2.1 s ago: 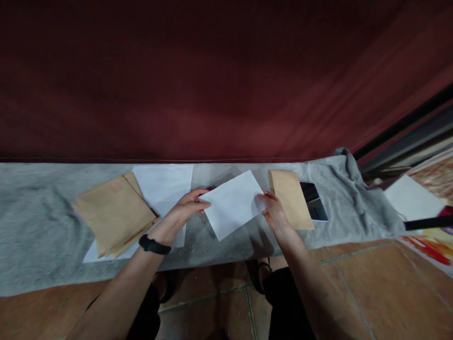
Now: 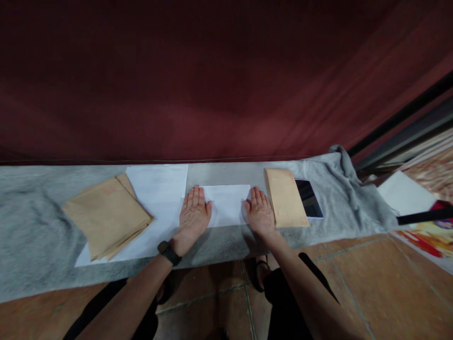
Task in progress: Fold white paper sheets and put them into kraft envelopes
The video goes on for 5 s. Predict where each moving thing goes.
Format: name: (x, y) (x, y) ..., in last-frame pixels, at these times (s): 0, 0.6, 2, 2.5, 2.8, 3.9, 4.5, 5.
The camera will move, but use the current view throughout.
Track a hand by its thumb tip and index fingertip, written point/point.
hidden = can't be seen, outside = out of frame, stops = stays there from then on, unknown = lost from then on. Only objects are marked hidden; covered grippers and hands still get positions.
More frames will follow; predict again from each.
left hand: (209, 203)/(201, 189) (224, 207)/(227, 192) (210, 204)/(201, 189) (207, 208)/(199, 194) (205, 209)/(197, 195) (220, 222)/(219, 204) (215, 217)/(211, 199) (213, 211)/(207, 195)
right hand: (247, 203)/(253, 190) (226, 204)/(227, 192) (245, 200)/(248, 188) (245, 200)/(249, 188) (246, 200)/(250, 188) (232, 213)/(233, 197) (240, 208)/(242, 194) (241, 207)/(244, 193)

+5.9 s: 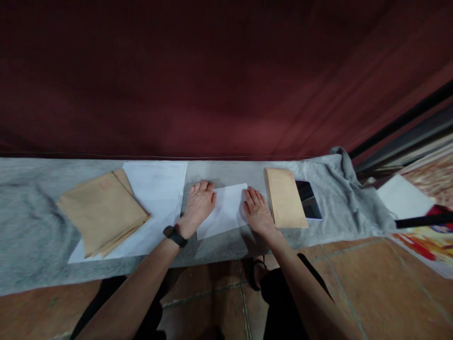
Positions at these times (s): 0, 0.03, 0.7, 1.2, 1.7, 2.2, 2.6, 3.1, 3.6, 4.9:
folded white paper sheet: (222, 211) (222, 211) (218, 204) (222, 199) (227, 194) stops
left hand: (214, 194)/(213, 188) (213, 195)/(213, 189) (198, 206)/(197, 203) (198, 206)/(198, 200) (206, 203)/(204, 208) (207, 203)/(204, 209) (208, 203)/(205, 208) (219, 212)/(223, 199) (221, 214)/(216, 197) (227, 206)/(230, 191)
right hand: (246, 204)/(245, 192) (246, 204)/(245, 192) (241, 211)/(231, 196) (242, 212)/(229, 204) (242, 205)/(241, 204) (243, 203)/(246, 204) (243, 203)/(246, 199) (228, 211)/(226, 197) (230, 213)/(236, 196) (225, 200)/(227, 188)

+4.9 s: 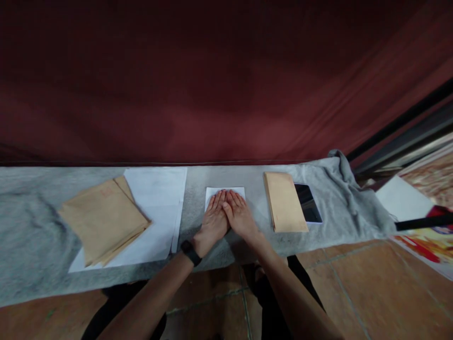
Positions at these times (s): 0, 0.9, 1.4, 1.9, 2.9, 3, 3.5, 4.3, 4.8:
left hand: (227, 211)/(230, 196) (222, 205)/(215, 190) (222, 211)/(227, 195) (224, 215)/(229, 198) (223, 214)/(224, 195) (227, 221)/(229, 202) (224, 227)/(218, 207) (219, 214)/(215, 197) (224, 207)/(228, 192)
right hand: (225, 205)/(227, 193) (237, 201)/(243, 190) (229, 203)/(231, 191) (224, 210)/(227, 196) (238, 209)/(242, 195) (229, 214)/(232, 199) (230, 223)/(235, 205) (238, 209)/(245, 196) (224, 200)/(226, 190)

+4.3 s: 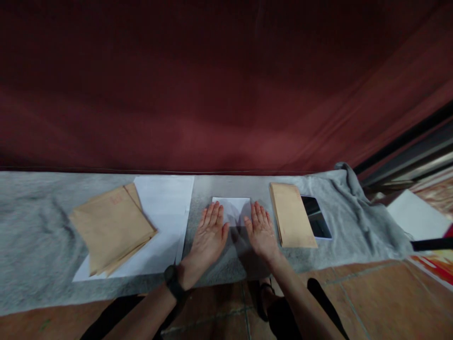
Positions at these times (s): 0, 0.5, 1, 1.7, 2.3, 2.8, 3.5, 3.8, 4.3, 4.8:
folded white paper sheet: (231, 212) (231, 210) (231, 211) (232, 212) (232, 212) (232, 213) (229, 200) (228, 211) (229, 220) (228, 219)
left hand: (225, 225)/(222, 208) (230, 218)/(234, 202) (228, 215)/(225, 198) (231, 215)/(222, 199) (230, 215)/(221, 199) (239, 227)/(232, 207) (224, 197)/(226, 195) (215, 207)/(208, 197) (209, 223)/(210, 211) (222, 237)/(228, 219)
right hand: (245, 220)/(251, 207) (230, 211)/(232, 201) (235, 212)/(241, 200) (243, 212)/(250, 199) (249, 208)/(249, 206) (251, 210)/(251, 206) (248, 203)/(244, 202) (245, 211)/(244, 205) (247, 212)/(244, 203) (227, 231)/(225, 215)

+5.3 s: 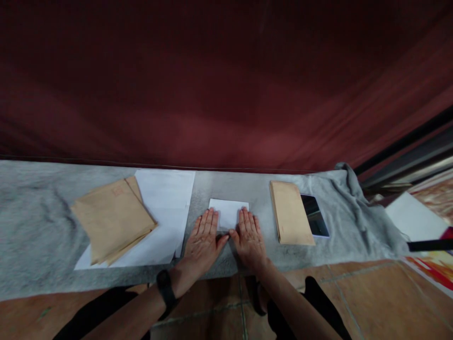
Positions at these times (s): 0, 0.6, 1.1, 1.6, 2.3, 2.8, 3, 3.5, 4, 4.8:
left hand: (224, 236)/(217, 214) (225, 229)/(230, 210) (224, 221)/(226, 204) (226, 218)/(217, 201) (223, 221)/(215, 203) (237, 252)/(238, 229) (236, 253)/(235, 228) (226, 234)/(220, 214) (225, 220)/(223, 203) (226, 216)/(224, 201)
right hand: (232, 231)/(240, 212) (231, 225)/(234, 207) (229, 222)/(234, 206) (237, 220)/(245, 205) (241, 220)/(248, 204) (231, 231)/(232, 212) (233, 229)/(236, 212) (238, 225)/(244, 208) (244, 218)/(249, 206) (234, 219)/(240, 204)

